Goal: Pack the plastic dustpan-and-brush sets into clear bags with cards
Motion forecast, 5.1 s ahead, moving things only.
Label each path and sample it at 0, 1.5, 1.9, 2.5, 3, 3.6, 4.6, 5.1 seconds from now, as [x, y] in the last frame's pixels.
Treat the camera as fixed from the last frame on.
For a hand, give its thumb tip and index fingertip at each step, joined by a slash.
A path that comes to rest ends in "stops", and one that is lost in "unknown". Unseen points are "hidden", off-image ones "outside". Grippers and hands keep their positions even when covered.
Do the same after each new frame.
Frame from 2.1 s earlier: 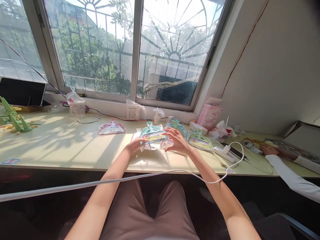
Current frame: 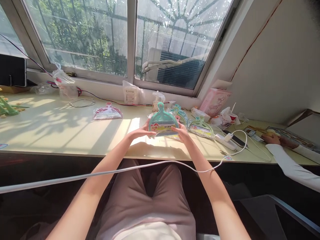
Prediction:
teal dustpan-and-brush set in clear bag: [162, 121] [181, 128] [179, 122] [178, 115] [181, 111] [177, 116] [180, 129] [180, 129]
pink dustpan: [107, 112] [107, 112] [107, 112] [107, 112] [107, 112] [107, 112] [132, 126] [137, 123]
pink hand brush with white bristles: [107, 113] [107, 113] [107, 113] [107, 113] [107, 113] [107, 113] [132, 127] [137, 125]
yellow printed card: [107, 116] [107, 116] [107, 116] [107, 116] [107, 116] [107, 116] [131, 132] [137, 128]
clear plastic bag: [107, 113] [107, 113] [107, 113] [107, 113] [107, 113] [107, 113] [132, 128] [138, 125]
left hand: [155, 135]/[155, 115] [167, 131]/[166, 129] [165, 121]/[162, 119] [172, 122]/[169, 113] [175, 118]/[171, 110] [171, 117]/[166, 112] [131, 122]/[125, 119] [135, 123]/[131, 121]

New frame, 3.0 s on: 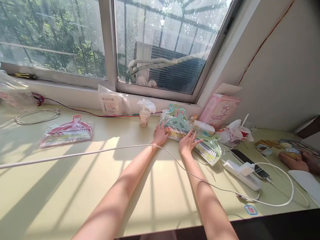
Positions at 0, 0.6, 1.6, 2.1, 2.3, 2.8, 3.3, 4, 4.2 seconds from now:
teal dustpan-and-brush set in clear bag: [178, 126] [172, 136] [175, 161] stops
pink dustpan: [69, 132] [69, 132] [110, 148] [116, 146] [119, 138] [124, 136] [123, 137] [117, 149] [120, 147]
pink hand brush with white bristles: [69, 133] [69, 133] [110, 150] [116, 147] [119, 140] [124, 138] [123, 138] [119, 148] [121, 146]
yellow printed card: [66, 139] [66, 139] [106, 158] [114, 155] [117, 149] [124, 149] [125, 147] [121, 159] [125, 155]
clear plastic bag: [67, 134] [67, 134] [108, 153] [114, 151] [117, 144] [122, 145] [121, 144] [112, 161] [112, 161]
left hand: [170, 133]/[164, 122] [164, 133]/[157, 126] [104, 147]/[97, 142] [107, 151]/[103, 146] [105, 145]/[103, 136] [107, 146]/[111, 134] [101, 131]/[104, 133] [107, 138]/[101, 137] [104, 137]/[96, 137]
right hand: [185, 135]/[191, 128] [180, 141]/[177, 129] [106, 169]/[104, 163] [127, 157]/[123, 160] [127, 157]/[123, 160] [131, 147]/[136, 143] [131, 148]/[135, 146] [126, 152]/[129, 145] [127, 152]/[130, 144]

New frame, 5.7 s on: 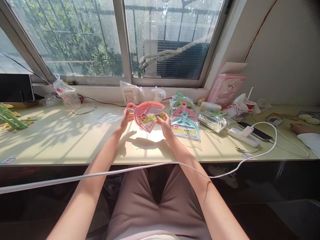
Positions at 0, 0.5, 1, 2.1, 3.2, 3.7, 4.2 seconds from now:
pink dustpan: [147, 115] [133, 112] [144, 115] [148, 117] [146, 116] [146, 115] [144, 113]
pink hand brush with white bristles: [149, 115] [135, 114] [145, 116] [150, 117] [149, 114] [150, 113] [147, 114]
yellow printed card: [151, 119] [145, 135] [148, 138] stops
left hand: [132, 108]/[127, 106] [120, 108]/[121, 107] [137, 113]/[137, 112] [149, 119]/[148, 116] [144, 118]/[145, 114] [142, 116]/[143, 113] [140, 115]/[142, 112]
right hand: [154, 114]/[158, 112] [150, 129]/[147, 122] [145, 121]/[147, 113] [147, 118]/[146, 116] [143, 116]/[144, 116] [141, 114]/[143, 118] [137, 116]/[138, 117]

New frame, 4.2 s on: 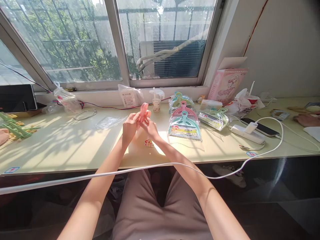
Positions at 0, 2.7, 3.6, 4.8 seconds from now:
pink dustpan: [143, 115] [138, 129] [130, 119] [132, 124]
pink hand brush with white bristles: [146, 117] [156, 151] [135, 129] [133, 123]
left hand: [139, 118]/[141, 114] [131, 126]/[128, 128] [124, 113]/[128, 113] [128, 117]/[130, 115]
right hand: [136, 119]/[137, 120] [142, 141]/[145, 138] [133, 119]/[137, 121] [130, 114]/[132, 112]

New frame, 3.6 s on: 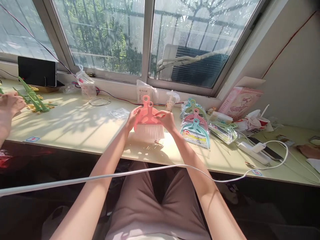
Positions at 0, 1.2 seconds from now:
left hand: [143, 107]/[144, 108] [147, 112]/[147, 110]
right hand: [151, 115]/[154, 118] [147, 109]/[148, 108]

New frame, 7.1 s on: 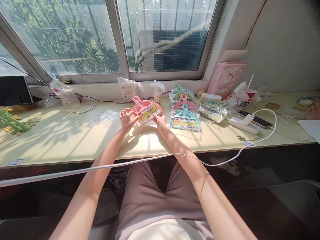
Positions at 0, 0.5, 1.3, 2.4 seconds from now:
left hand: [138, 116]/[137, 117] [138, 116]/[136, 117] [139, 112]/[133, 108] [143, 118]/[140, 110]

